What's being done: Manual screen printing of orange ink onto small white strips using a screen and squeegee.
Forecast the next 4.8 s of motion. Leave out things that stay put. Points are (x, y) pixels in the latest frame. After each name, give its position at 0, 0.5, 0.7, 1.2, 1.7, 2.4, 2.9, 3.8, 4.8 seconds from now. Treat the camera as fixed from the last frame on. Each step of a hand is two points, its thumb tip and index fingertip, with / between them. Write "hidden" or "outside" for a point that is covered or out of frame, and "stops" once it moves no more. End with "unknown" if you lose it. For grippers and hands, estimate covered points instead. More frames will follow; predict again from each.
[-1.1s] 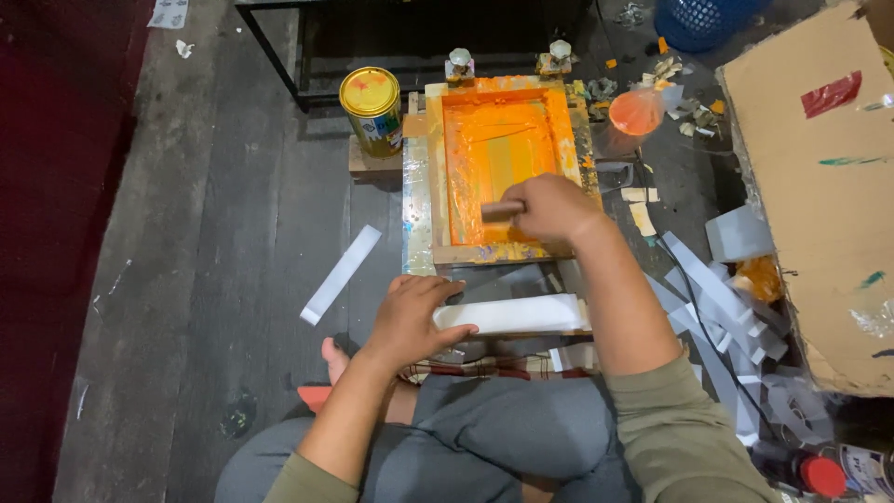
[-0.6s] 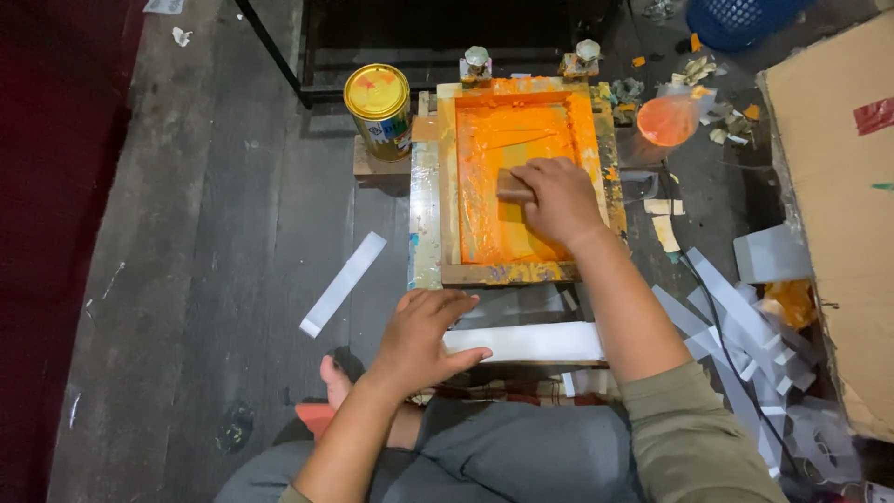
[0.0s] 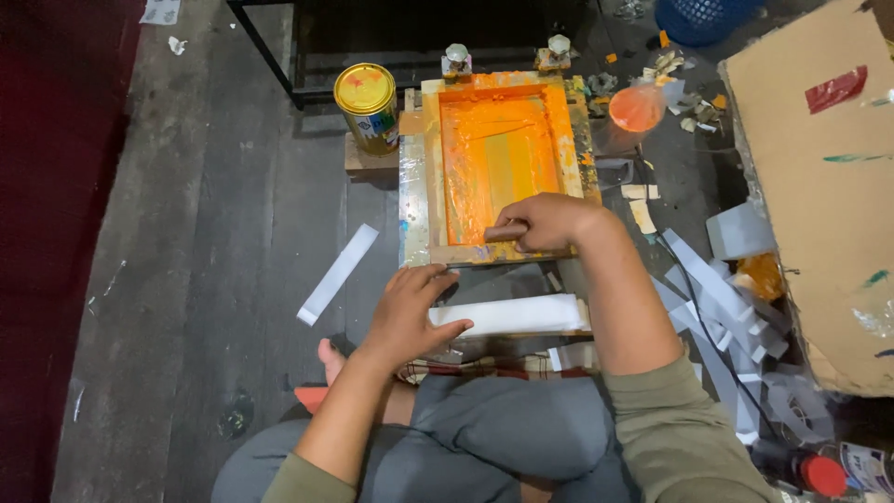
wooden squeegee: (511, 232) (508, 161) (510, 180) (512, 236) (508, 180) (507, 218) (502, 190) (506, 176) (504, 206)
left hand: (470, 325)/(457, 276) (471, 310)/(450, 258) (471, 305)/(447, 255) (468, 315)/(448, 266) (444, 279)/(450, 255) (450, 293)/(451, 265) (444, 280)/(447, 254) (447, 287)/(448, 259) (449, 305)/(447, 270)
right hand: (524, 245)/(503, 236) (523, 175)/(502, 152) (520, 192)/(501, 166) (528, 245)/(504, 235) (524, 192)/(505, 172) (524, 225)/(505, 218) (510, 206)/(494, 179) (524, 189)/(503, 168) (531, 218)/(503, 199)

